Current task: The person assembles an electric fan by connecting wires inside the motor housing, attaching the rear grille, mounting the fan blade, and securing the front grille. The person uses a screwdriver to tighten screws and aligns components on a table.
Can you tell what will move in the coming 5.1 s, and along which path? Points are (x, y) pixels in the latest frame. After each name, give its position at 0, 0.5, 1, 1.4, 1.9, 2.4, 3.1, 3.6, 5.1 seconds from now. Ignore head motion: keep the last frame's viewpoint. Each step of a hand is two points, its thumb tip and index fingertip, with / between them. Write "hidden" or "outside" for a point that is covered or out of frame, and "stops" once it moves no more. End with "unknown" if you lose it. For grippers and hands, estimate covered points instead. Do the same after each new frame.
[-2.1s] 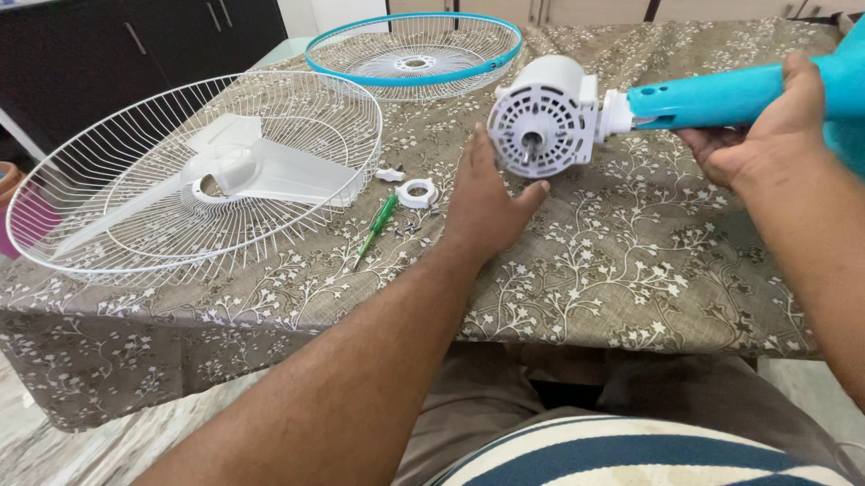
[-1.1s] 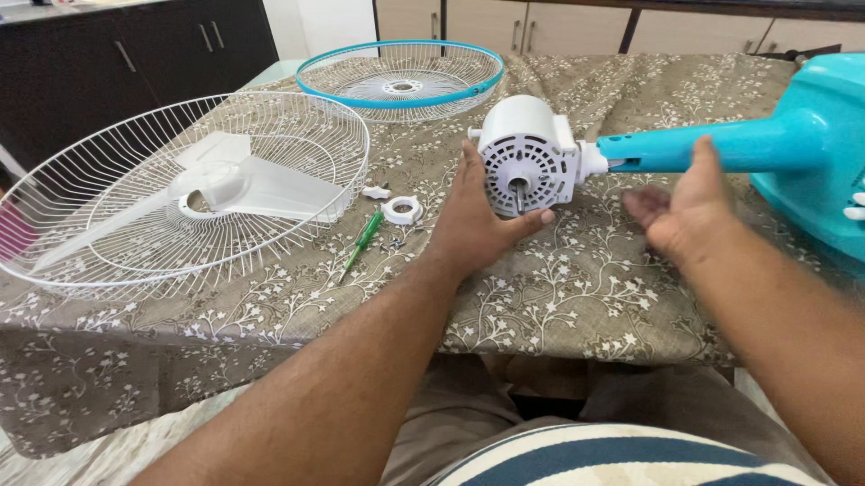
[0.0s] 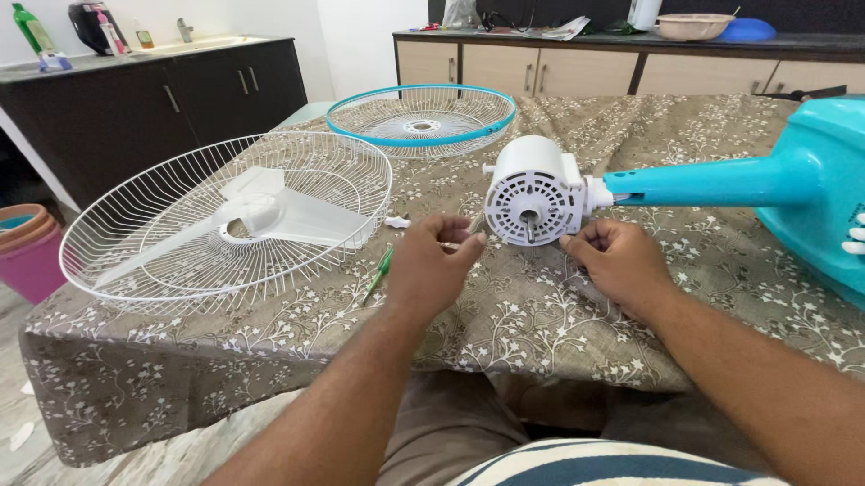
white wing knob bolt: (397, 221) (397, 221) (397, 221) (397, 221) (397, 221) (397, 221) (397, 221) (397, 221) (486, 193)
left hand: (481, 238)/(465, 228) (527, 244)/(493, 213) (526, 240)/(480, 208) (541, 245)/(496, 218) (536, 208)/(486, 199) (563, 141)/(483, 142) (580, 194)/(501, 149) (535, 224)/(497, 171) (506, 173)/(498, 173)
right hand: (563, 244)/(572, 253) (628, 204)/(630, 209) (707, 181)/(673, 192) (684, 194)/(662, 190) (690, 183)/(659, 181) (722, 172)/(654, 173) (719, 173)/(671, 167) (696, 172)/(660, 168) (645, 209)/(632, 218)

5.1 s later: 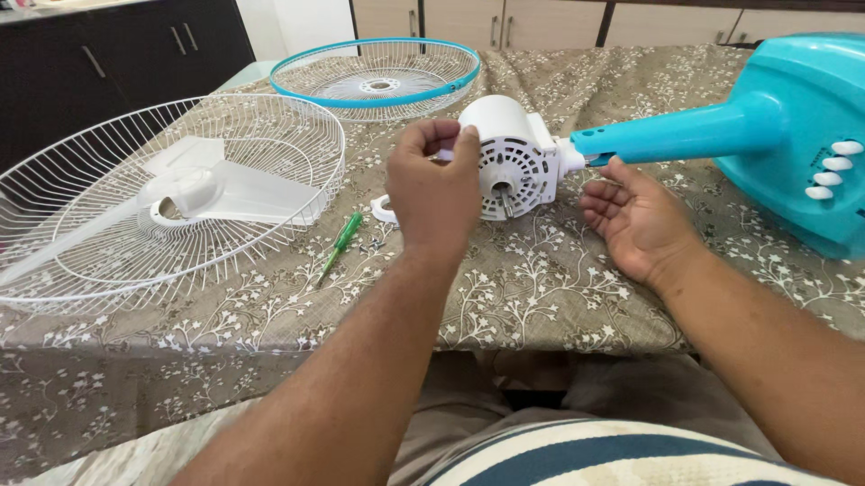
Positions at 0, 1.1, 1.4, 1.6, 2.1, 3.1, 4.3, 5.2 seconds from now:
white wing knob bolt: (443, 155) (586, 172) (600, 165) (597, 165) (586, 174) (582, 119) stops
left hand: (467, 133)/(458, 133) (503, 175)/(525, 209) (505, 166)/(529, 204) (498, 168)/(519, 198) (500, 176)/(493, 220) (472, 163)/(436, 143) stops
right hand: (615, 167)/(602, 177) (605, 170)/(583, 180) (617, 161)/(595, 176) (617, 159)/(593, 176) (605, 169)/(585, 183) (583, 119)/(595, 105) (581, 163)/(577, 110) (579, 133)/(608, 139)

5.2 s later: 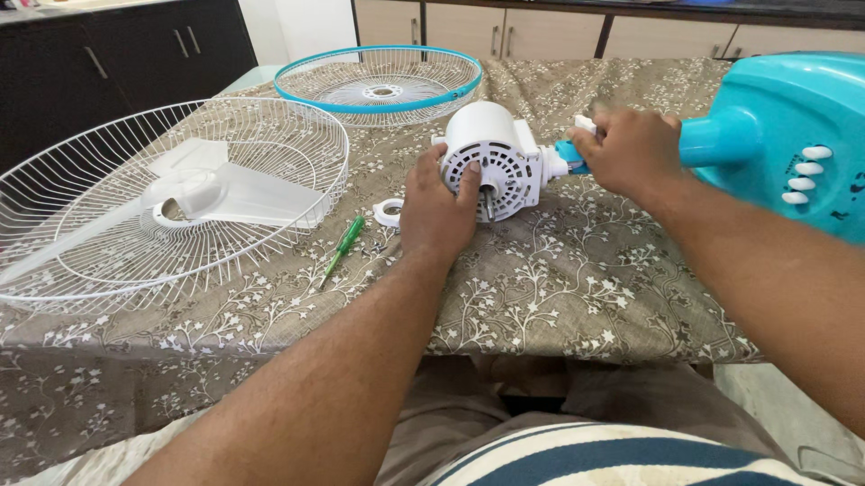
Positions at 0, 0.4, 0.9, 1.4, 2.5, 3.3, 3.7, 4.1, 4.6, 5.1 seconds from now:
teal fan stand with white motor: (695, 142) (697, 136) (696, 136) (694, 139) (703, 131) (702, 132) (696, 140) (710, 128) (701, 135) (645, 160)
right hand: (577, 139)/(604, 146) (574, 158)/(581, 106) (575, 139)/(591, 118) (576, 125)/(605, 133) (572, 152)/(571, 108) (570, 154)/(571, 110) (573, 139)/(611, 135) (583, 138)/(563, 114) (576, 113)/(598, 103) (577, 129)/(585, 122)

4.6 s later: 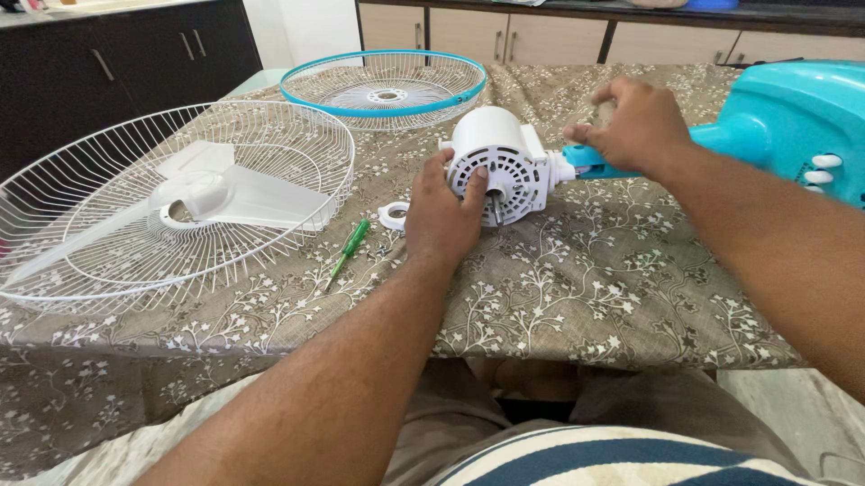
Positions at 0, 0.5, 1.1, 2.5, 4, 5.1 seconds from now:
teal fan stand with white motor: (708, 140) (652, 164) (651, 165) (665, 161) (642, 167) (649, 166)
right hand: (582, 117)/(604, 107) (583, 133)/(591, 126) (586, 133)/(588, 126) (585, 142)/(588, 127) (585, 128)/(603, 128) (579, 135)/(594, 133)

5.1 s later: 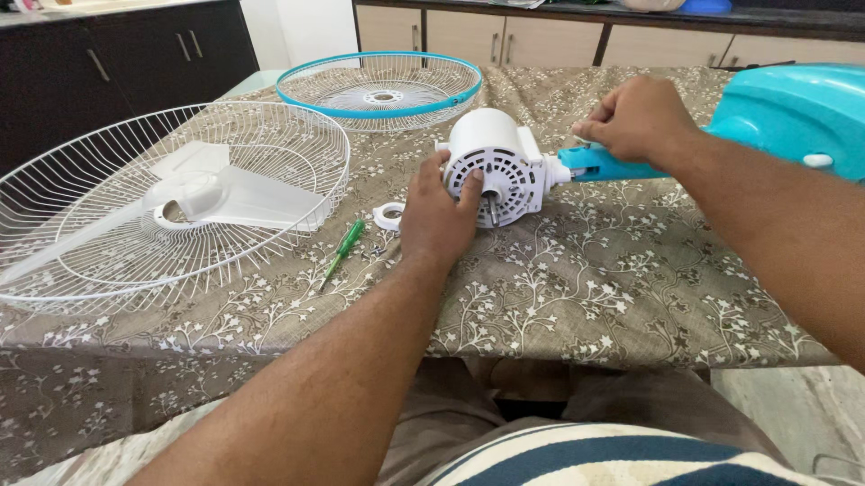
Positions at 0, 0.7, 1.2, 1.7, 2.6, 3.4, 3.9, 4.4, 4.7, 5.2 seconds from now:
teal fan stand with white motor: (645, 167) (670, 160) (640, 168) (639, 169) (644, 167) (692, 151) (694, 155) (684, 153) (681, 156) (705, 155)
left hand: (477, 175)/(441, 156) (477, 174)/(442, 154) (477, 175)/(442, 157) (476, 176)/(440, 156) (476, 174)/(441, 157) (458, 174)/(441, 151) (449, 188)/(446, 173) (418, 169)/(412, 159) (395, 135)/(388, 133) (349, 110)/(346, 124)
right hand: (576, 136)/(591, 134) (588, 129)/(575, 120) (592, 115)/(591, 110) (584, 130)/(595, 122) (585, 128)/(598, 126) (524, 186)/(517, 208) (491, 209)/(492, 236) (501, 212)/(507, 234) (505, 202)/(517, 224) (539, 127)/(563, 147)

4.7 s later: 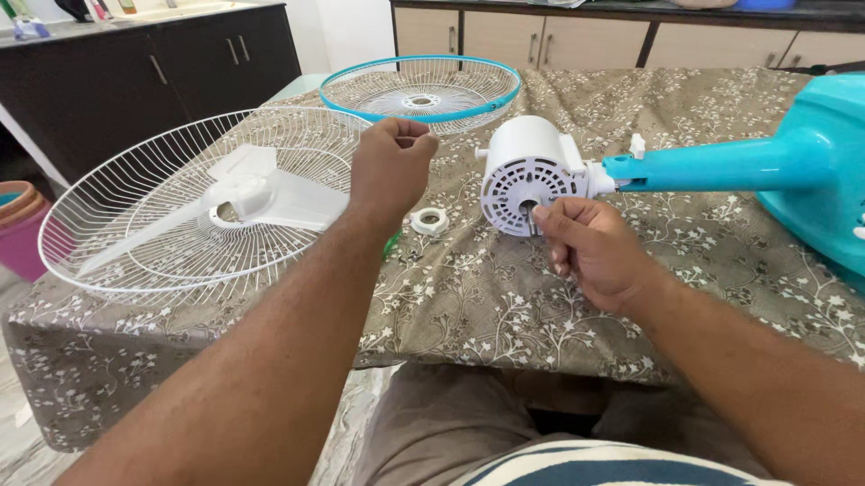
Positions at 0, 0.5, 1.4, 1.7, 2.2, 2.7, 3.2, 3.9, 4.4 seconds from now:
teal fan stand with white motor: (737, 165) (764, 164) stops
blue-rimmed wire fan grille: (420, 99) (420, 99) (337, 31) outside (432, 41) (329, 115) (320, 142) (308, 146) (312, 151)
left hand: (432, 140)/(425, 138) (386, 114)/(382, 128) (340, 66)/(347, 84) (386, 68)/(393, 86) (427, 141)/(439, 160) (359, 181)/(363, 204) (362, 184)/(365, 218) (412, 179)/(384, 230) (564, 253)/(524, 204)
right hand: (542, 209)/(555, 232) (581, 134)/(606, 154) (559, 140)/(585, 141) (570, 120)/(597, 122) (620, 120)/(614, 136) (656, 175)/(653, 198) (651, 205)/(648, 217) (648, 202)/(645, 217) (663, 189)/(656, 209)

